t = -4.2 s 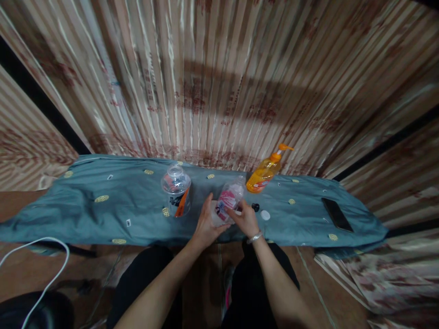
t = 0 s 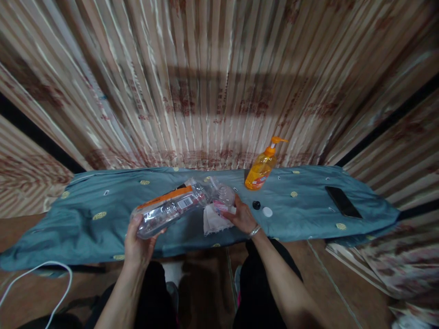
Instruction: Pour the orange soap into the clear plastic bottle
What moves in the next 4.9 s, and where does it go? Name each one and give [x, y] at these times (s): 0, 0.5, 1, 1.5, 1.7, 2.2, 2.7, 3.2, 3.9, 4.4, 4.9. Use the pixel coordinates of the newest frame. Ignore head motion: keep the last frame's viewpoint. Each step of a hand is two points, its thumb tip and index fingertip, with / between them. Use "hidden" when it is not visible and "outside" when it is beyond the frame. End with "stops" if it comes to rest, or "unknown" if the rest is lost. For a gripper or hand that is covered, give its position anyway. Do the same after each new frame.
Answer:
large clear plastic bottle with orange and black label: [171, 207] [169, 208] [164, 205] stops
left hand: [148, 212]/[150, 208] [140, 211]/[143, 215] [143, 215]/[138, 212] [143, 217]/[136, 203] [143, 218]/[138, 206] [143, 218]/[133, 205] [145, 218]/[131, 213] [147, 218]/[130, 212] [148, 218]/[129, 210] stops

